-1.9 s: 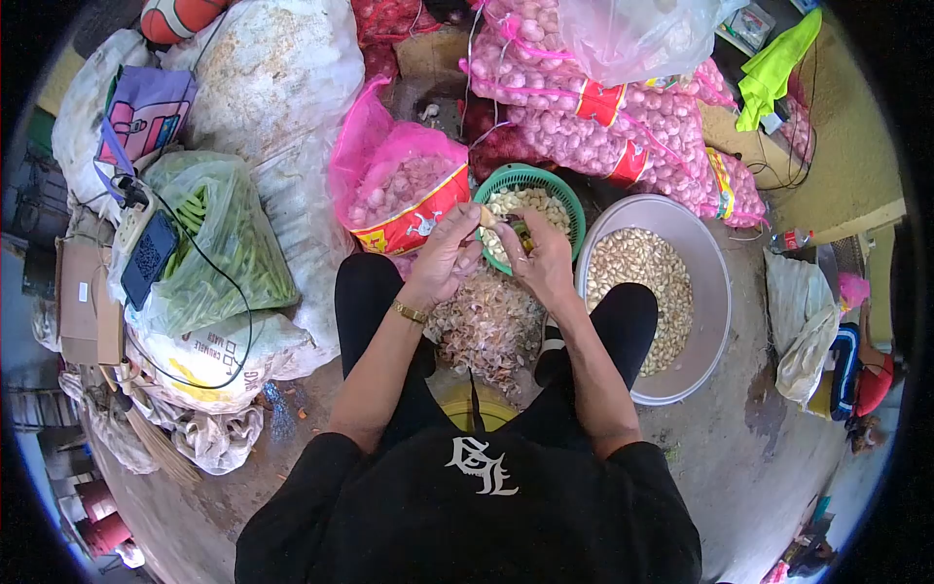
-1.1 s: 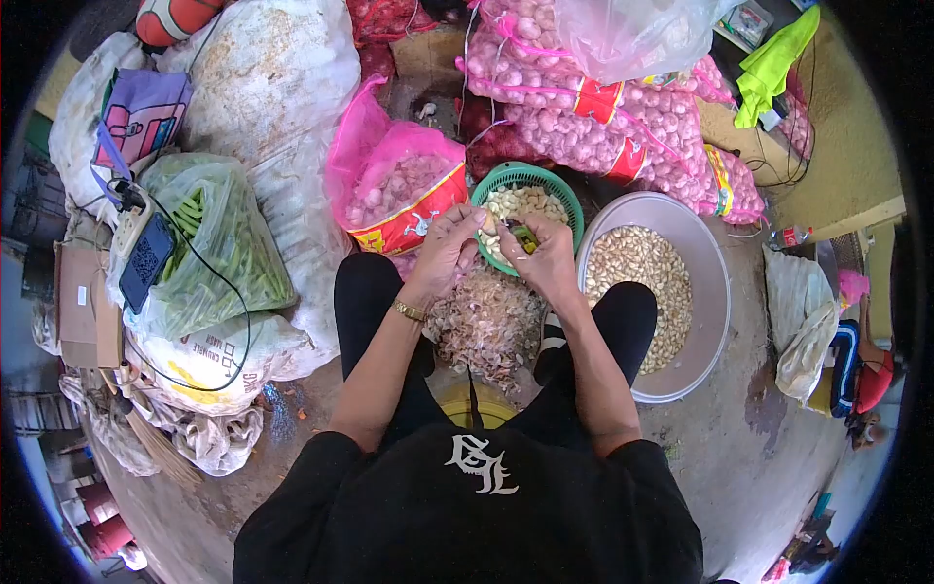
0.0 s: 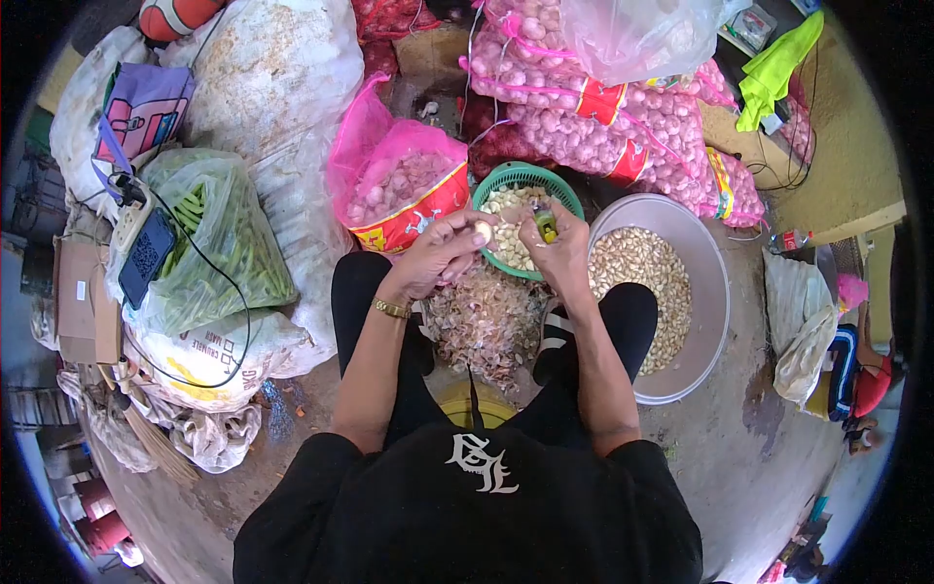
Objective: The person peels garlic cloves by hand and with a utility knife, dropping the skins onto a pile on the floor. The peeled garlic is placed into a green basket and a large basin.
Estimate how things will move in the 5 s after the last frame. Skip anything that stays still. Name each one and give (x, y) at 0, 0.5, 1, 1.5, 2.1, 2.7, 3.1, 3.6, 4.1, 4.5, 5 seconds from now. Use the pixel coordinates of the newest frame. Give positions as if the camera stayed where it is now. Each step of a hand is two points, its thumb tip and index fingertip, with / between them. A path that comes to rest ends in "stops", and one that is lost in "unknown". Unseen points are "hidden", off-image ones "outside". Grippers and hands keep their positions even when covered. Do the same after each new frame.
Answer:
yellow-green utility knife: (547, 229) (522, 250) (522, 239) (519, 236) (535, 229) (523, 239) (519, 245) (523, 235) (525, 232) stops
garlic clove: (483, 231) (464, 212) (480, 223) (480, 221) (471, 224) (476, 223) (459, 206) (474, 210) (477, 213) (485, 216) (469, 208)
left hand: (484, 237)/(495, 226) (457, 214)/(466, 203) (477, 228)/(480, 213) (475, 226)/(482, 214) (462, 223)/(478, 214) (468, 224)/(479, 213) (453, 209)/(462, 201) (464, 208)/(470, 203) (471, 210)/(480, 202) (480, 216)/(481, 203) (460, 206)/(471, 209)
right hand: (524, 218)/(536, 228) (495, 254)/(494, 247) (497, 232)/(495, 234) (495, 235)/(497, 233) (511, 229)/(510, 227) (492, 236)/(491, 229) (497, 234)/(496, 224) (491, 221)/(488, 213) (496, 221)/(489, 220) (501, 215)/(495, 220) (495, 214)/(491, 210)

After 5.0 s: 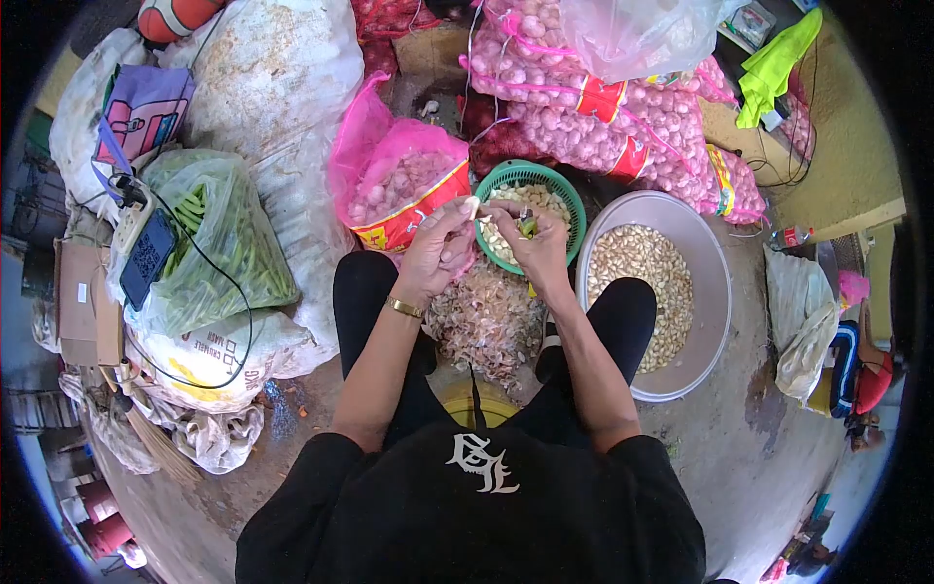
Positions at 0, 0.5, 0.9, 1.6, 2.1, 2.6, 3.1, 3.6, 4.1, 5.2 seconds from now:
yellow-green utility knife: (528, 226) (523, 222) (525, 221) (527, 229) (519, 245) (523, 235) (529, 231) (528, 233) (518, 225) (503, 253)
garlic clove: (471, 206) (481, 207) (481, 207) (470, 198) (461, 197) (484, 212) (466, 200) (474, 211) (481, 225) (466, 207)
left hand: (462, 204)/(473, 207) (475, 210)/(476, 202) (471, 206)/(480, 205) (468, 205)/(478, 197) (455, 203)/(461, 187) (479, 223)/(484, 206) (463, 207)/(467, 188) (466, 213)/(479, 206) (466, 211)/(481, 220) (449, 197)/(466, 200)
right hand: (497, 212)/(493, 208) (498, 211)/(497, 209) (498, 212)/(494, 215) (498, 222)/(495, 226) (487, 250)/(489, 245) (498, 222)/(496, 207) (499, 223)/(505, 213) (505, 227)/(505, 224) (499, 229)/(504, 214) (476, 264)/(487, 246)

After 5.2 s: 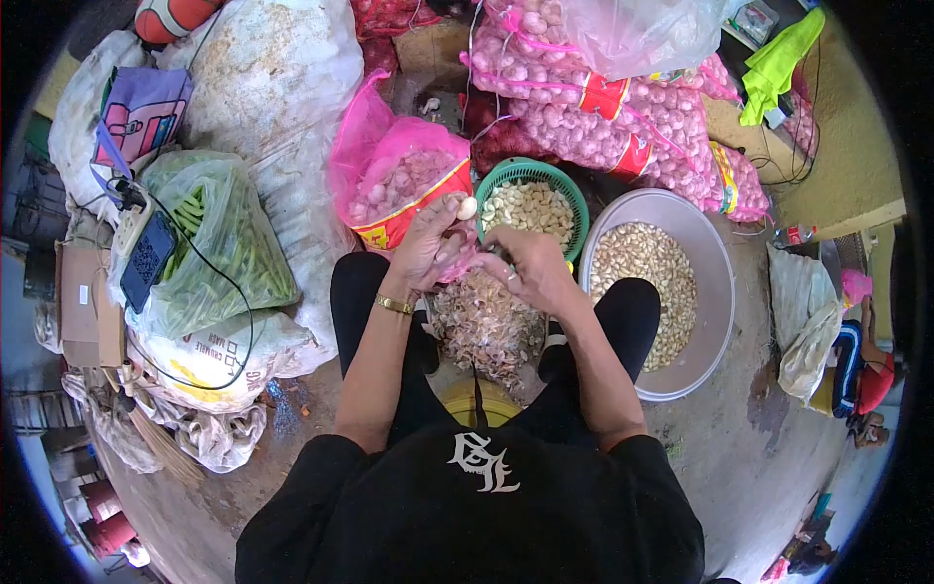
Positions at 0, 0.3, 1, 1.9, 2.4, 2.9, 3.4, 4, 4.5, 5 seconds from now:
yellow-green utility knife: (505, 254) (517, 225) (508, 228) (513, 224) (508, 224) (504, 238) (499, 251) (527, 234) (514, 262) (527, 234)
garlic clove: (467, 207) (480, 222) (483, 224) (480, 219) (482, 225) (481, 230) (473, 209) (485, 221) (468, 200) (485, 205)
left hand: (449, 198)/(467, 200) (460, 206)/(481, 219) (467, 214)/(481, 223) (462, 208)/(479, 217) (466, 210)/(484, 222) (469, 215)/(479, 233) (458, 200)/(474, 209) (478, 215)/(492, 219) (451, 199)/(473, 191) (474, 208)/(483, 199)
right hand: (477, 265)/(488, 247) (491, 233)/(509, 212) (489, 233)/(493, 219) (499, 228)/(505, 210) (497, 227)/(503, 216) (490, 227)/(502, 228) (479, 260)/(492, 246) (493, 232)/(494, 215) (495, 266)/(499, 249) (498, 222)/(498, 208)

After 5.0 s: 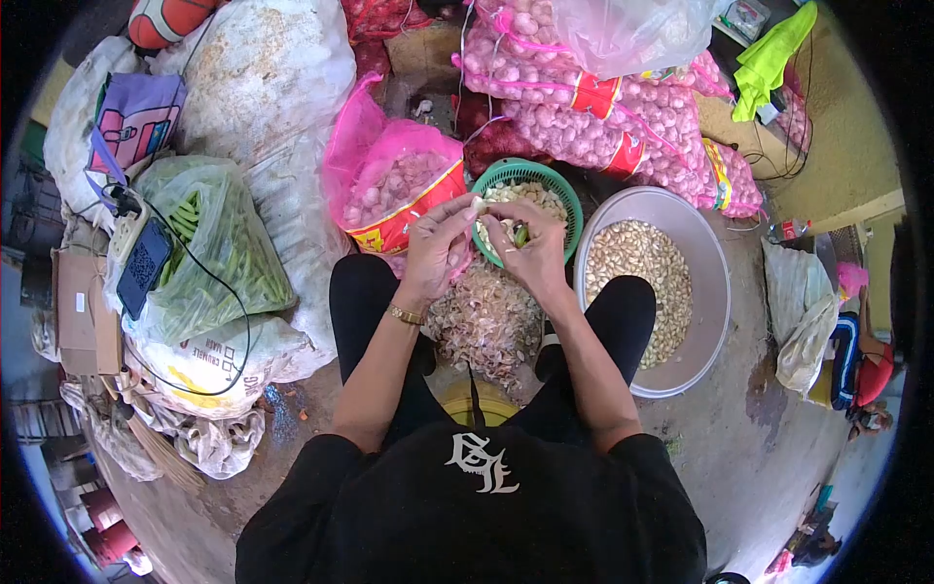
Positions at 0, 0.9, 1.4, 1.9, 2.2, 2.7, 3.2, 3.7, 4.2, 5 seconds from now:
yellow-green utility knife: (521, 234) (523, 219) (520, 224) (526, 218) (517, 228) (495, 256) (506, 251) (518, 233) (536, 222) (524, 252)
garlic clove: (479, 206) (481, 206) (481, 207) (481, 205) (477, 204) (460, 198) (458, 200) (476, 208) (478, 210) (469, 210)
left hand: (467, 209)/(477, 200) (475, 213)/(480, 204) (478, 211)/(480, 203) (474, 210)/(482, 202) (470, 206)/(476, 199) (453, 198)/(468, 198) (445, 200)/(455, 193) (464, 208)/(472, 198) (476, 216)/(476, 199) (462, 222)/(464, 201)
right hand: (492, 222)/(492, 208) (495, 216)/(497, 210) (495, 214)/(499, 209) (498, 214)/(499, 212) (492, 227)/(496, 220) (475, 263)/(478, 250) (483, 251)/(483, 238) (493, 224)/(493, 215) (508, 211)/(508, 208) (489, 263)/(486, 251)

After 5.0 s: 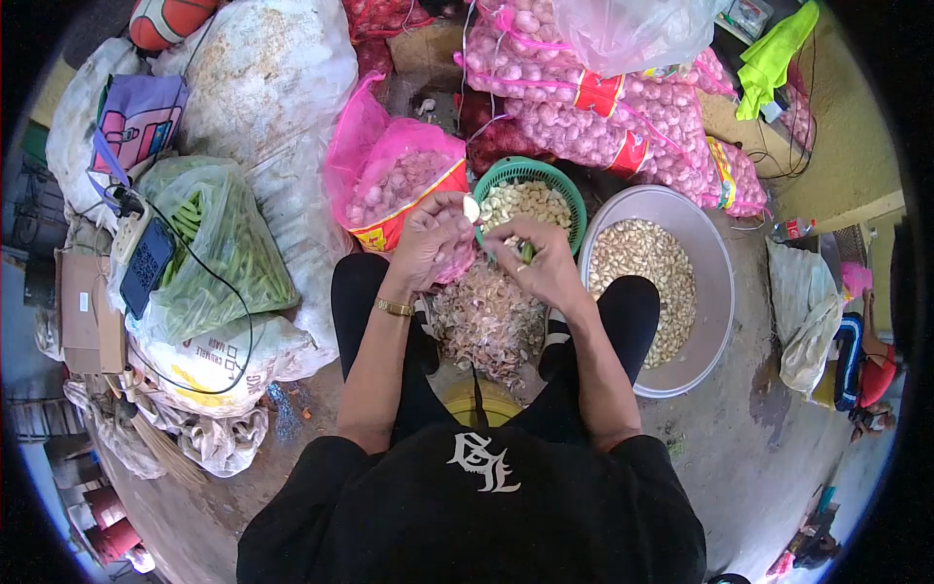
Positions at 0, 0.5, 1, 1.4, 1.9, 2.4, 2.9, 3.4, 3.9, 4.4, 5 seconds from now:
yellow-green utility knife: (525, 251) (521, 243) (537, 230) (554, 230) (539, 231) (539, 227) (543, 231) (542, 227) (534, 227) (526, 239) (546, 246)
garlic clove: (470, 209) (478, 218) (482, 217) (482, 215) (487, 220) (491, 219) (478, 209) (484, 220) (485, 222) (480, 208) (492, 193)
left hand: (463, 221)/(465, 201) (484, 235)/(475, 212) (483, 234)/(482, 212) (477, 223)/(484, 208) (477, 227)/(486, 213) (481, 224)/(493, 213) (457, 203)/(480, 209) (465, 207)/(487, 220) (470, 213)/(490, 223) (464, 208)/(480, 206) (470, 193)/(491, 197)
right hand: (490, 262)/(487, 251) (495, 238)/(496, 226) (510, 227)/(513, 220) (528, 217)/(530, 214) (505, 221)/(505, 210) (510, 216)/(508, 216) (509, 219)/(504, 212) (504, 218)/(506, 211) (503, 218)/(509, 214) (499, 227)/(505, 224) (512, 243)/(517, 239)

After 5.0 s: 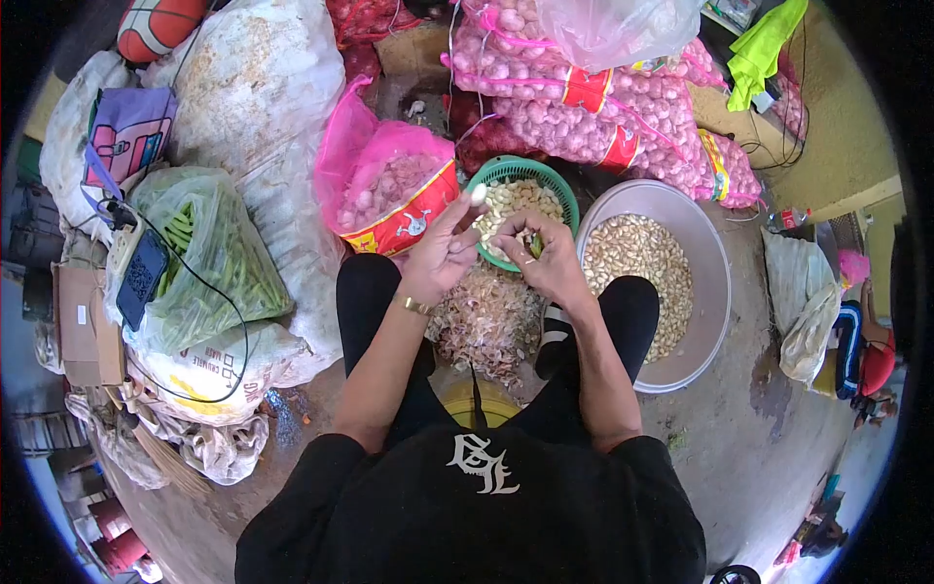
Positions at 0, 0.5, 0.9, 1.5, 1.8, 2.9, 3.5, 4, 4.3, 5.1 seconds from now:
yellow-green utility knife: (534, 245) (534, 259) (512, 241) (512, 284) (519, 279) hidden (485, 265) (482, 261) (505, 276) (506, 262)
garlic clove: hidden (487, 235) (473, 228) (452, 221) (472, 223) (473, 230) (439, 215) (436, 217) (429, 220) (464, 239)
left hand: (457, 195)/(479, 198) (481, 207)/(488, 183) (468, 227)/(472, 200) (440, 224)/(447, 214) (453, 223)/(460, 214) (471, 236)/(469, 221) (431, 219)/(443, 201) (424, 222)/(430, 207) (416, 227)/(420, 207) (453, 243)/(460, 229)
right hand: (500, 243)/(505, 240) (509, 260)/(510, 246) (481, 239)/(484, 228) (482, 235)/(481, 247) (482, 228)/(483, 234) (483, 224)/(494, 232) (474, 271)/(487, 265) (489, 260)/(490, 250) (484, 283)/(495, 267) (481, 255)/(483, 247)

